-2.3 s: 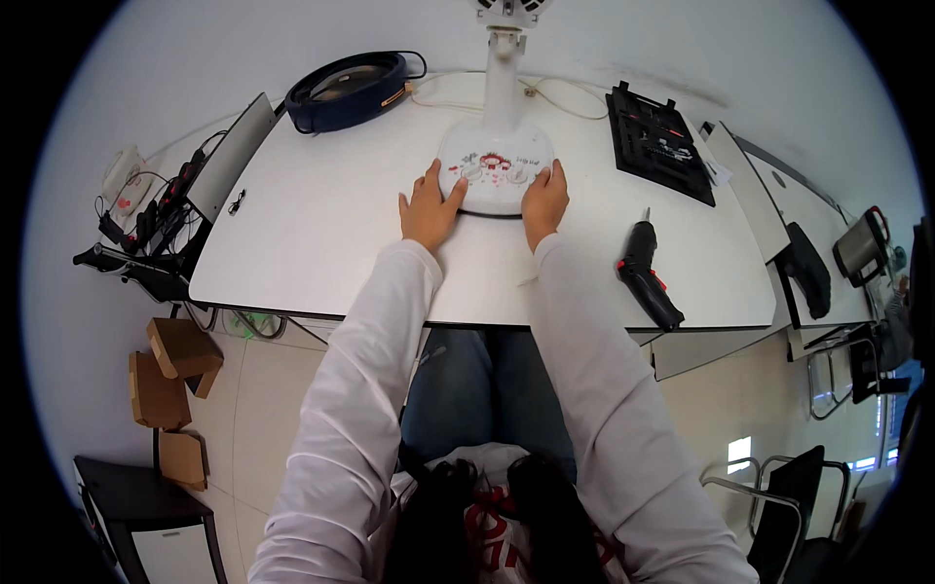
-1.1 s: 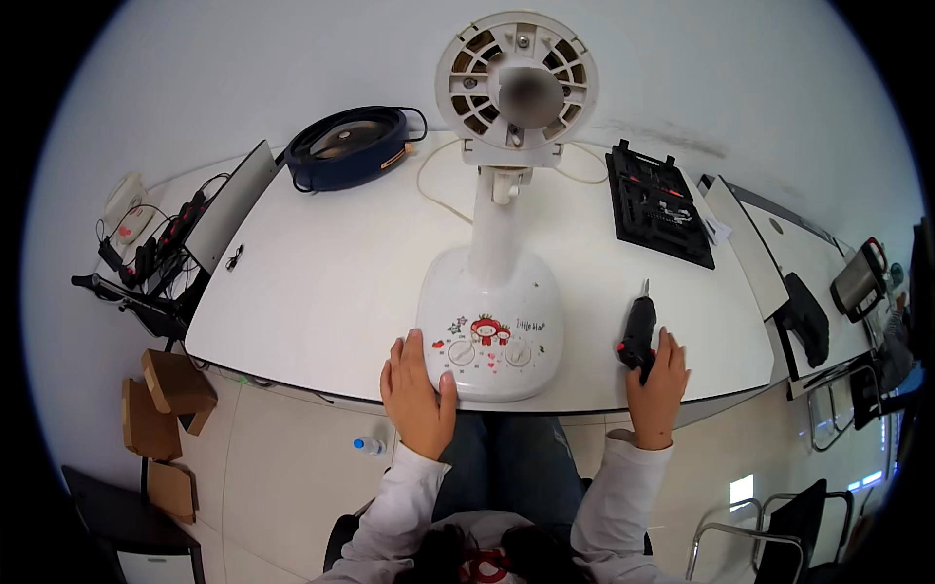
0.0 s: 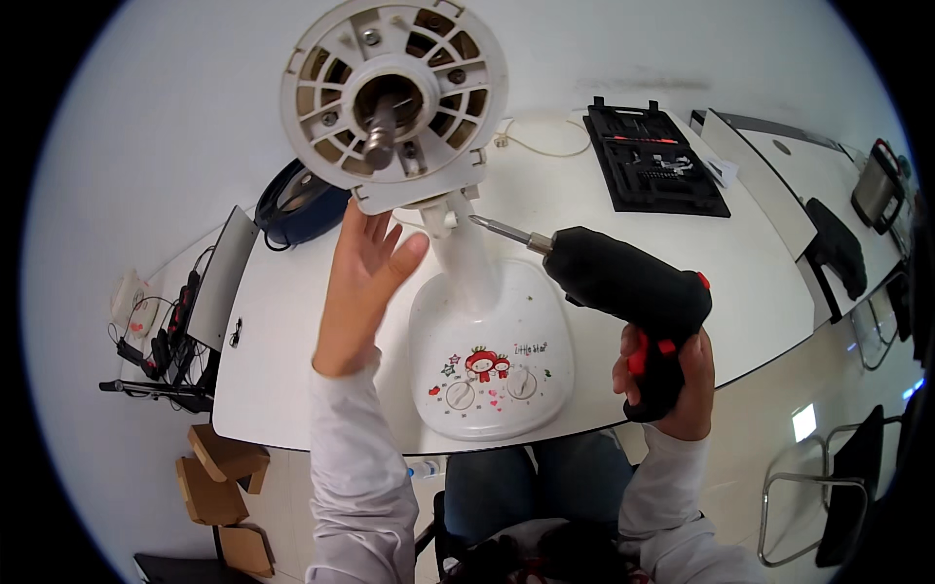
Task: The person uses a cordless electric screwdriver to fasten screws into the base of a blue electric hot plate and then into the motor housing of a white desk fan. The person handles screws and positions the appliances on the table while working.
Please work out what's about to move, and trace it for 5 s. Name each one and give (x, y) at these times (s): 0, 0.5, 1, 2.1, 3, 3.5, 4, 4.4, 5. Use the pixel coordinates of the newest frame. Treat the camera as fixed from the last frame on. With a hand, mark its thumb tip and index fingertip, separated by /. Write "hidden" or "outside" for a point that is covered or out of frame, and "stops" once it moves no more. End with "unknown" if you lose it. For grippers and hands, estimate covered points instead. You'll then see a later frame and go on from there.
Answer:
white desk fan: (457, 245) (460, 247) (460, 244) (434, 225) (442, 227) stops
black and red cordless screwdriver: (640, 289) (612, 283) (613, 226) (573, 151) stops
left hand: (417, 236)/(386, 179) (421, 231)/(424, 175) (440, 244)/(448, 173) (435, 211)/(446, 171) (419, 216)/(425, 180) (419, 221)/(424, 181) (421, 220)/(426, 175) (422, 220)/(435, 179) (420, 222)/(419, 188)
right hand: (705, 336)/(638, 301) (673, 319)/(615, 293) (684, 231)/(623, 237) (631, 120)/(576, 152) (627, 121)/(592, 159) (631, 144)/(590, 156) (631, 145)/(587, 158) (630, 139)/(584, 147) (625, 138)/(586, 150)

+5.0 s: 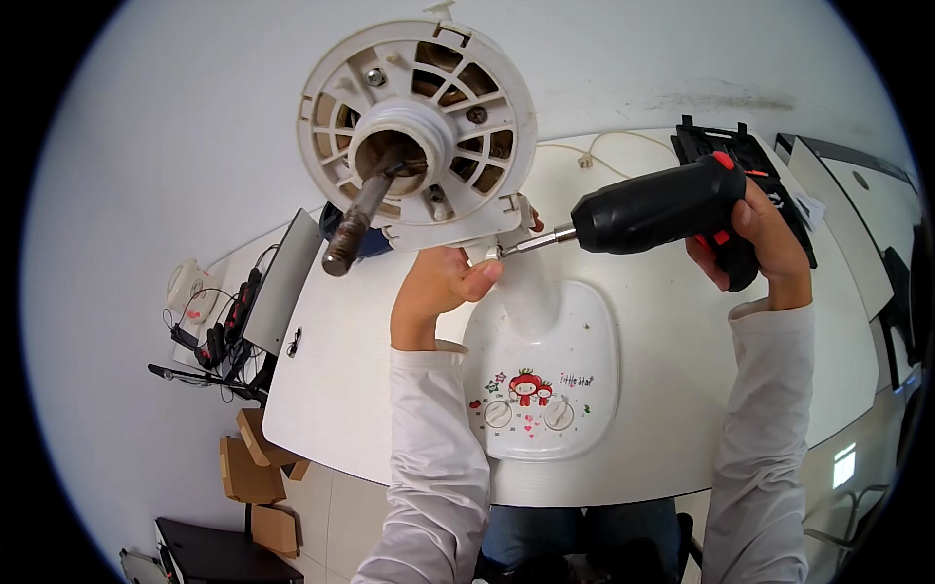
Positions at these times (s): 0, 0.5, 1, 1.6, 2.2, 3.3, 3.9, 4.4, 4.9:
black and red cordless screwdriver: (673, 203) (674, 205) (685, 228) (676, 259) (674, 256) (711, 245) (727, 235) (671, 225) (677, 226)
small metal screw: (500, 253) (500, 252) (504, 258) (487, 252) (486, 253) (492, 247) (492, 247) (492, 247) (483, 242)
left hand: (495, 268)/(495, 224) (495, 267)/(498, 213) (487, 274)/(513, 194) (469, 267)/(508, 180) (476, 265)/(508, 181) (494, 260)/(515, 182) (463, 251)/(510, 175) (445, 255)/(496, 165) (457, 247)/(508, 168)
right hand: (740, 204)/(690, 203) (741, 206)/(688, 204) (733, 303)/(685, 203) (712, 350)/(679, 220) (710, 345)/(676, 219) (756, 326)/(713, 202) (785, 318)/(728, 183) (717, 304)/(675, 185) (720, 311)/(683, 189)

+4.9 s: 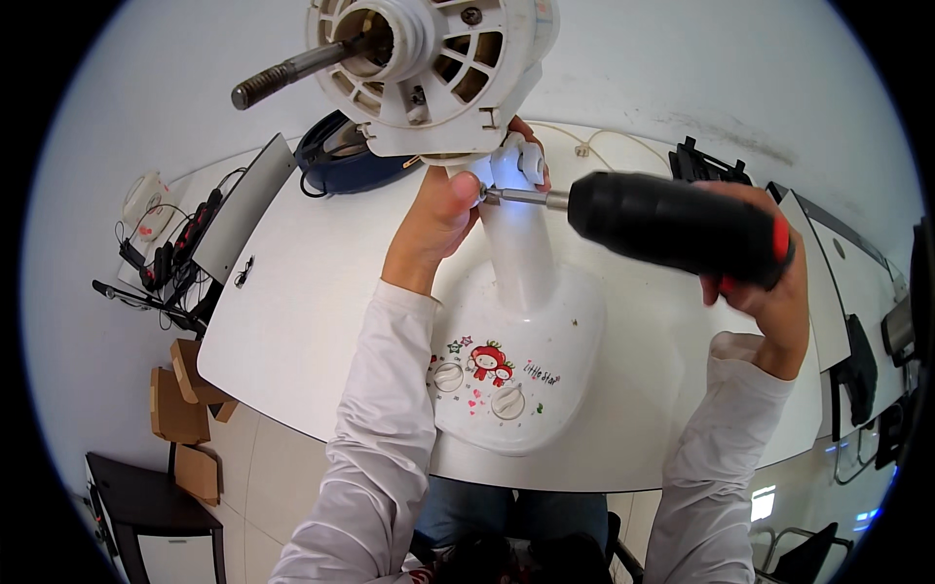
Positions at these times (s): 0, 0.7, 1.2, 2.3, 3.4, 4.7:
white desk fan: (516, 226) (514, 224) (517, 224) (515, 226) (523, 230) (507, 205)
black and red cordless screwdriver: (690, 228) (680, 249) (682, 250) (690, 231) (703, 237) (680, 200)
small metal screw: (486, 193) (485, 192) (488, 194) (490, 193) (498, 199) (501, 181)
left hand: (470, 186)/(526, 128) (474, 180)/(522, 126) (474, 182)/(525, 128) (480, 182)/(528, 132) (481, 210)/(535, 137) (432, 158)/(447, 159)
right hand: (716, 318)/(700, 196) (699, 303)/(686, 208) (691, 305)/(689, 204) (698, 311)/(698, 201) (709, 317)/(709, 203) (687, 261)/(686, 207)

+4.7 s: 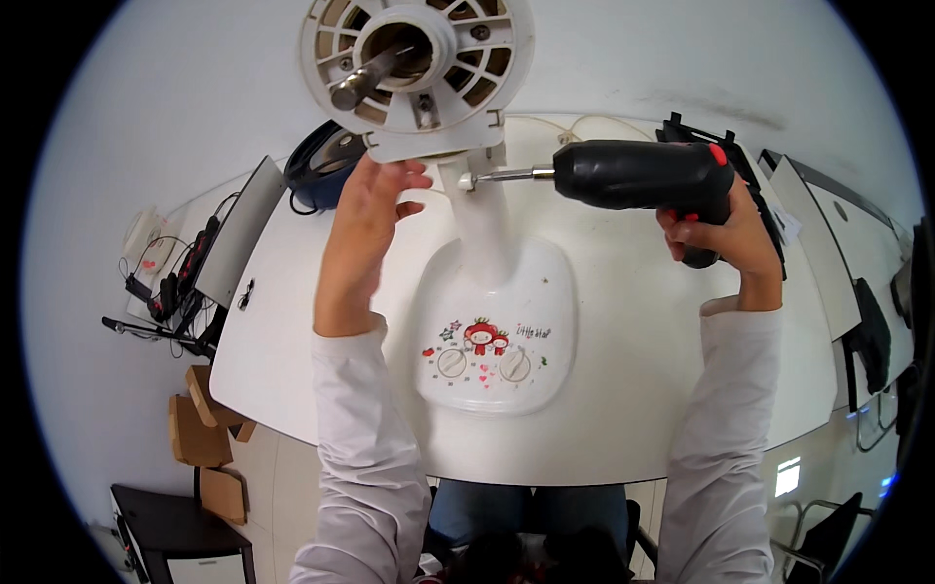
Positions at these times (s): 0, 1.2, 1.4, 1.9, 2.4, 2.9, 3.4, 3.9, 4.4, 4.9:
black and red cordless screwdriver: (656, 175) (660, 173) (665, 174) (673, 175) (723, 169) (825, 171) (825, 175) (829, 176) (841, 174) (762, 212)
small metal screw: (478, 178) (499, 173) (501, 172) (504, 177) hidden hidden hidden (654, 242) stops
left hand: (402, 166)/(419, 164) (446, 189)/(511, 155) (452, 192)/(515, 151) (451, 190)/(507, 145) (514, 233)/(547, 192) (634, 276)/(652, 273) (651, 258)/(659, 208) (659, 213)/(677, 204) (443, 375)/(451, 389) (393, 159)/(297, 44)
right hand: (670, 237)/(663, 182) (674, 235)/(660, 172) (678, 236)/(662, 168) (687, 239)/(666, 159) (738, 236)/(719, 165) (823, 232)/(820, 183) (823, 226)/(816, 201) (821, 216)/(811, 195) (848, 245)/(826, 172) (745, 343)/(785, 185)

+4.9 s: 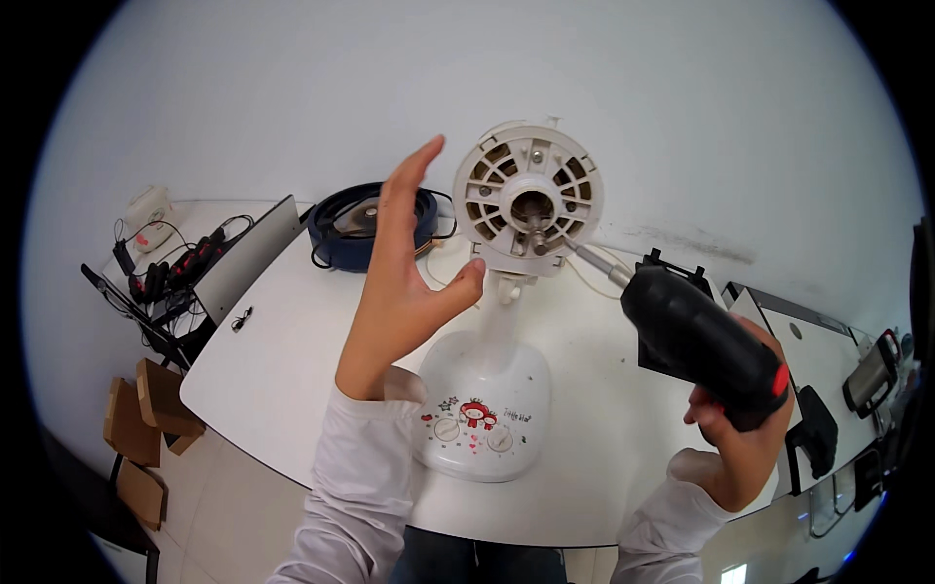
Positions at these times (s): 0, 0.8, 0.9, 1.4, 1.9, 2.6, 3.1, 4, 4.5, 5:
white desk fan: (501, 307) (508, 307) (502, 319) (496, 311) (525, 322) (509, 313) (507, 317) (503, 321) stops
black and red cordless screwdriver: (706, 340) (881, 367) hidden hidden hidden (695, 311) (683, 300) (688, 309) (682, 311) (676, 302)
left hand: (481, 269)/(433, 147) (516, 268)/(467, 155) (533, 277)/(485, 153) (518, 264)/(501, 208) (541, 296)/(517, 233) (533, 299)/(525, 245) (535, 303)/(521, 242) (529, 311)/(518, 243) stops
right hand: (686, 415)/(726, 323) (877, 422)/(860, 385) unknown

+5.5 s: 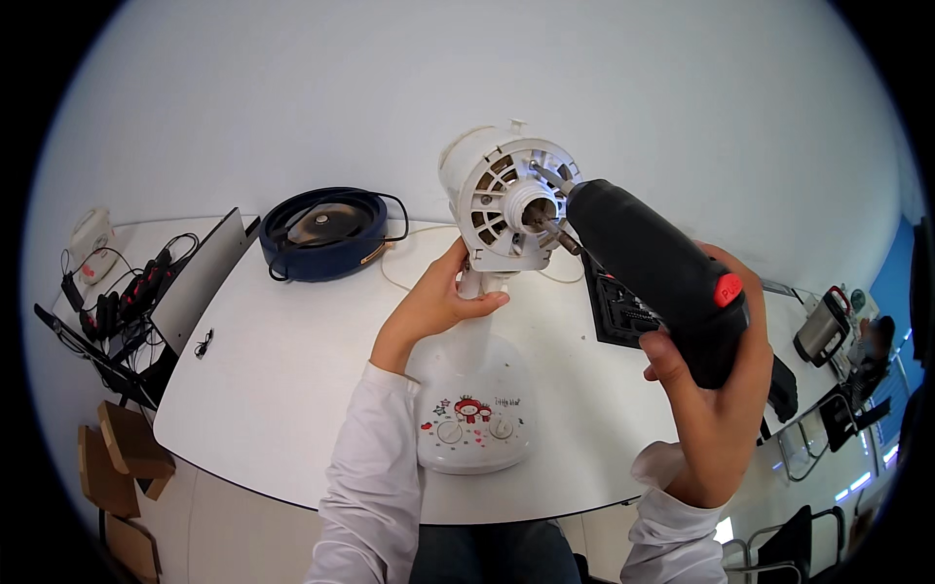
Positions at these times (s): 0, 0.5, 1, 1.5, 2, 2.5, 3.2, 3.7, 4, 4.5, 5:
white desk fan: (476, 315) (477, 316) (476, 316) (485, 309) (485, 309) (488, 221) (491, 218) (486, 215) stops
black and red cordless screwdriver: (659, 263) (663, 264) (662, 267) (664, 271) (666, 280) (658, 255) (662, 264) (653, 272) (649, 274) (653, 281) (655, 271)
left hand: (506, 299)/(491, 239) (509, 298)/(495, 241) (509, 298)/(495, 238) (380, 231)/(418, 204) (505, 232)/(568, 218) (502, 226)/(559, 206) (498, 218)/(559, 207) (503, 201)/(564, 203) stops
right hand: (639, 334)/(697, 256) (641, 333)/(700, 255) (642, 334)/(699, 257) (646, 335)/(697, 263) (653, 349)/(704, 271) (646, 323)/(690, 248) (653, 328)/(692, 254) (635, 336)/(689, 260) (629, 336)/(690, 259) (632, 345)/(690, 268) (636, 336)/(692, 259)

